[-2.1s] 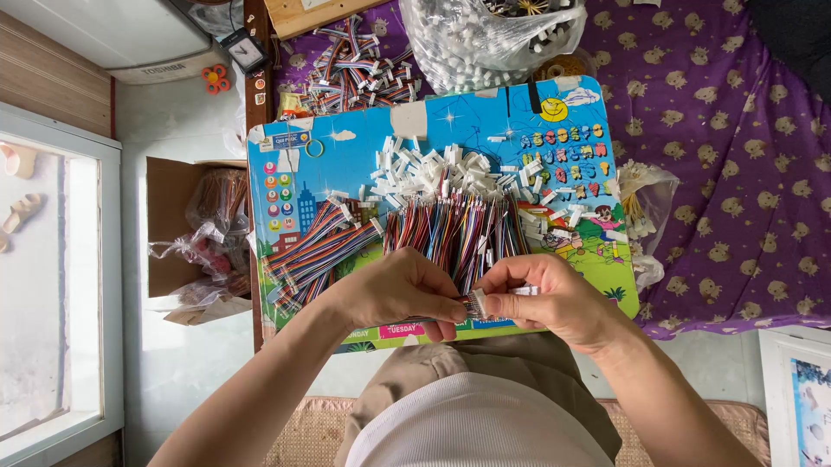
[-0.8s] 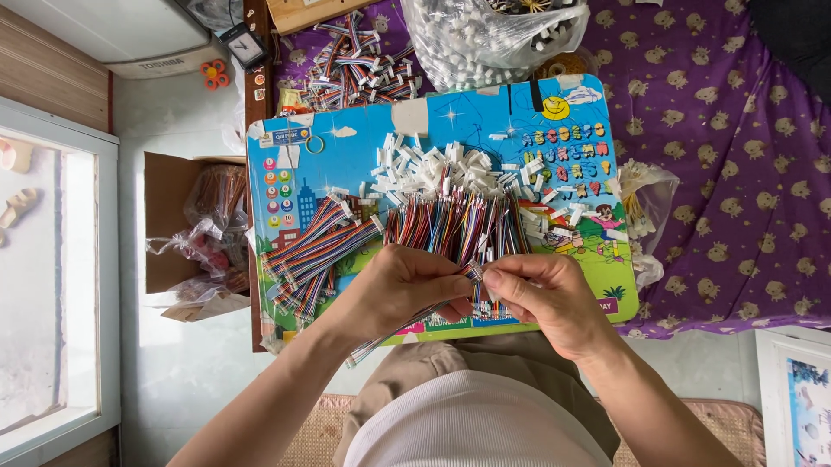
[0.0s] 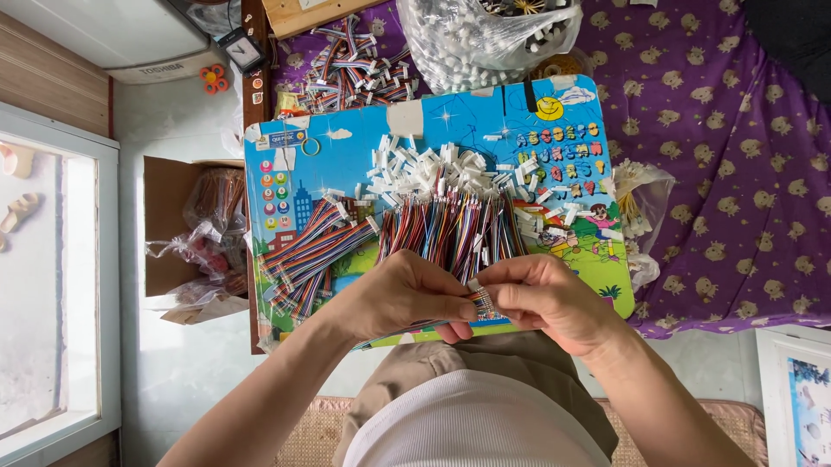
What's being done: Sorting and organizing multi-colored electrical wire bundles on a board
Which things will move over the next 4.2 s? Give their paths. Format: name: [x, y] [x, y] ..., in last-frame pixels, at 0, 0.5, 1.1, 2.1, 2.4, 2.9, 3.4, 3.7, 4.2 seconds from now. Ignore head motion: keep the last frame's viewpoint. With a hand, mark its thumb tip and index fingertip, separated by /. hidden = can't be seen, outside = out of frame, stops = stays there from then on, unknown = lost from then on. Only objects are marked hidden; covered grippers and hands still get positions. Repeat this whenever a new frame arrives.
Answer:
multicolored ribbon cable: [415, 324] [411, 325] [410, 325] [403, 321] [409, 319] [453, 296] [447, 291] [446, 297] [433, 282]
white plastic connector housing: [482, 294] [491, 295] [488, 295] [478, 301] [474, 298] [468, 292] [466, 290] stops
left hand: [473, 316]/[478, 319] [472, 321]/[475, 317] [472, 323]/[470, 319] [465, 318]/[464, 319] [464, 313]/[463, 317] [460, 308]/[461, 314] [446, 299]/[454, 311] [448, 292]/[449, 316] [452, 283]/[441, 300]
right hand: [488, 296]/[470, 287] [501, 296]/[483, 285] [497, 299]/[478, 287] [480, 304]/[472, 301] [478, 300]/[470, 295] [476, 297]/[468, 290] [473, 293]/[465, 283] [466, 297]/[459, 289] [467, 289]/[460, 277]

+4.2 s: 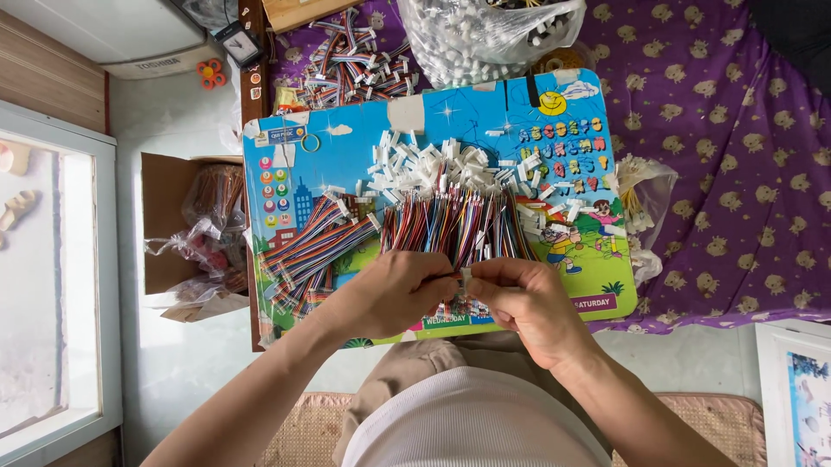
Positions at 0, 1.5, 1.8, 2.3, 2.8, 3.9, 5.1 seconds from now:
multicolored ribbon cable: [435, 280] [425, 280] [337, 308] [424, 275] [327, 293] hidden hidden
multicolored ribbon cable: hidden hidden hidden hidden hidden [442, 252] [432, 218]
left hand: [455, 282]/[444, 298] [446, 283]/[447, 293] [453, 278]/[445, 286] [447, 277]/[452, 289] [440, 269]/[439, 287] [446, 299]/[436, 308] [478, 271]/[481, 284]
right hand: [470, 287]/[462, 274] [464, 292]/[456, 282] [469, 280]/[462, 267] [471, 281]/[464, 269] [459, 284]/[454, 273] [453, 298]/[439, 307] [463, 290]/[466, 302]

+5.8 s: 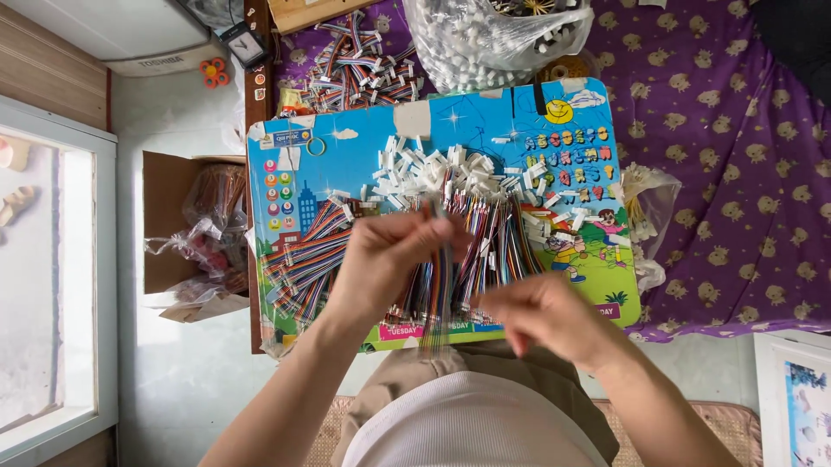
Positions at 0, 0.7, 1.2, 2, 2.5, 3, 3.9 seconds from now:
multicolored ribbon cable: [439, 275] [468, 323] [462, 329] [479, 265] [482, 257] [429, 316] [404, 325]
left hand: [463, 215]/[471, 240] [516, 286]/[489, 318] [516, 295]/[478, 327] [496, 270]/[501, 285] [484, 264]/[491, 268] [470, 283]/[474, 289] [448, 289]/[451, 298]
right hand: [483, 309]/[480, 325] [493, 237]/[494, 280] [497, 237]/[498, 280] [498, 234]/[496, 280] [523, 228]/[493, 231] [503, 255]/[488, 242] [464, 270]/[462, 273]

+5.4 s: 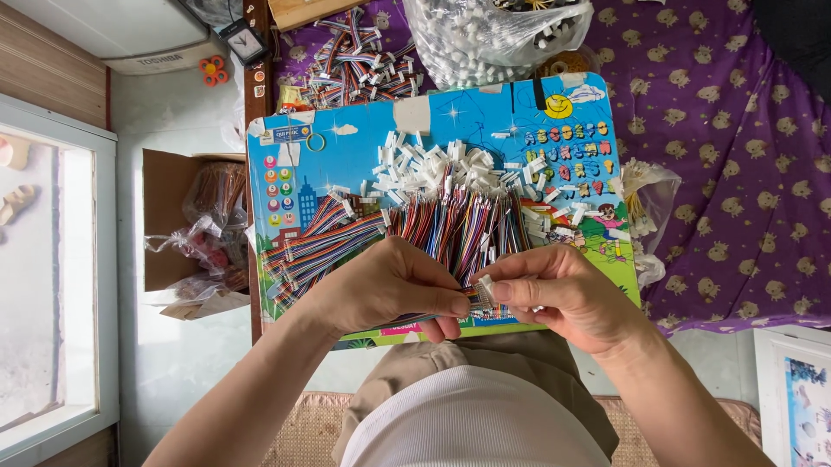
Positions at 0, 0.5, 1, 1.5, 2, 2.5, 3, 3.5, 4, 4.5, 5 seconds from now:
multicolored ribbon cable: [409, 318] [407, 317] [405, 319] [416, 316] [462, 285] [435, 307] [447, 290] [433, 280] [318, 323] [379, 267] [376, 267]
white plastic connector housing: [488, 289] [481, 292] [482, 297] [481, 296] [480, 279] [474, 288] [468, 285] [469, 278] [469, 269] [481, 264] [478, 266]
left hand: [465, 311]/[471, 313] [462, 308]/[465, 309] [464, 318]/[467, 317] [465, 307]/[467, 310] [475, 291]/[477, 310] [452, 284]/[460, 304] [448, 285]/[456, 304] [453, 282]/[449, 314] [455, 281]/[442, 294] [453, 282]/[451, 280] [457, 276]/[452, 283]
right hand: [497, 296]/[482, 278] [489, 299]/[475, 285] [486, 302]/[476, 294] [481, 299]/[476, 290] [483, 286]/[476, 276] [472, 293]/[466, 288] [468, 289]/[461, 286] [471, 285]/[465, 276] [475, 279]/[467, 268] [486, 264]/[476, 260] [484, 270]/[474, 265]

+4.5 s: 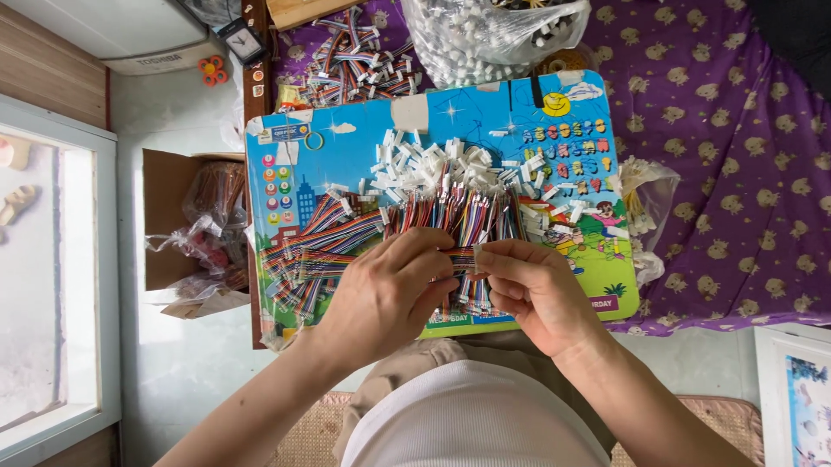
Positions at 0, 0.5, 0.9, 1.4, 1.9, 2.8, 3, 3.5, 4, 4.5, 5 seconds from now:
multicolored ribbon cable: [377, 263] [374, 263] [371, 274] [331, 225] [331, 225] hidden hidden hidden hidden hidden hidden
multicolored ribbon cable: hidden hidden hidden hidden [448, 257] [428, 252] [432, 251] [458, 314] [457, 316] [449, 316] [442, 321]
left hand: [450, 278]/[448, 276] [454, 272]/[449, 279] [459, 280]/[457, 285] [410, 264]/[405, 260] [439, 294]/[433, 306] [419, 204]/[425, 220] [431, 192]/[435, 217] [501, 279]/[481, 307] [504, 281]/[495, 309] [497, 283]/[491, 305] [495, 284]/[478, 308]
right hand: [484, 261]/[474, 256] [482, 266]/[472, 261] [480, 269]/[471, 262] [482, 274]/[470, 265] [455, 297]/[454, 311] [463, 326]/[463, 332] [471, 329]/[478, 344] [482, 226]/[472, 251] [494, 224]/[480, 242] [488, 223]/[464, 252] [489, 222]/[479, 264]

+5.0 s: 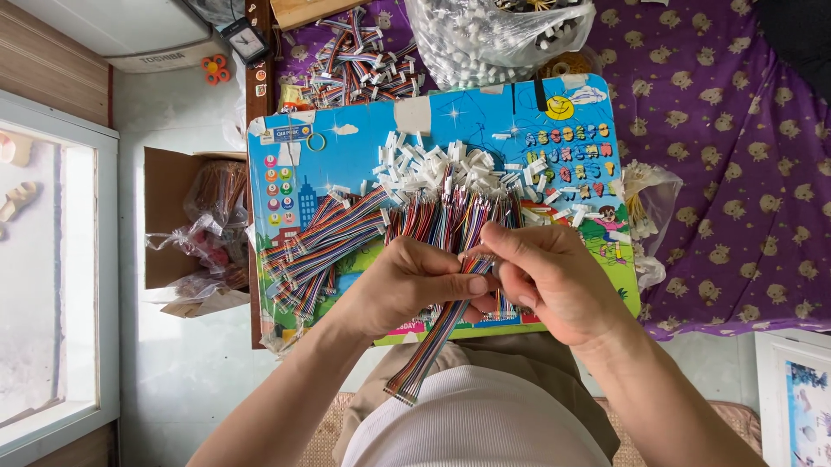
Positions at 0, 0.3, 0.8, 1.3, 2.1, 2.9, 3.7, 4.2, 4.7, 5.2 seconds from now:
multicolored ribbon cable: [443, 327] [440, 335] [439, 330] [438, 332] [461, 257] [466, 296] [406, 323] stops
white plastic connector housing: hidden hidden hidden hidden hidden [475, 278] [485, 295] [482, 297] stops
left hand: [497, 290]/[479, 314] [495, 292]/[486, 307] [505, 273]/[500, 302] [498, 272]/[497, 289] [465, 258]/[473, 260] [468, 307]/[472, 314] [465, 315]/[471, 315] stops
right hand: [491, 227]/[481, 269] [475, 239]/[491, 291] [480, 243]/[473, 262] [483, 251]/[473, 257] [507, 233]/[479, 245] [487, 288]/[464, 263] [497, 298]/[478, 285] [493, 299]/[473, 283] [490, 299]/[470, 281] [487, 305]/[470, 289]

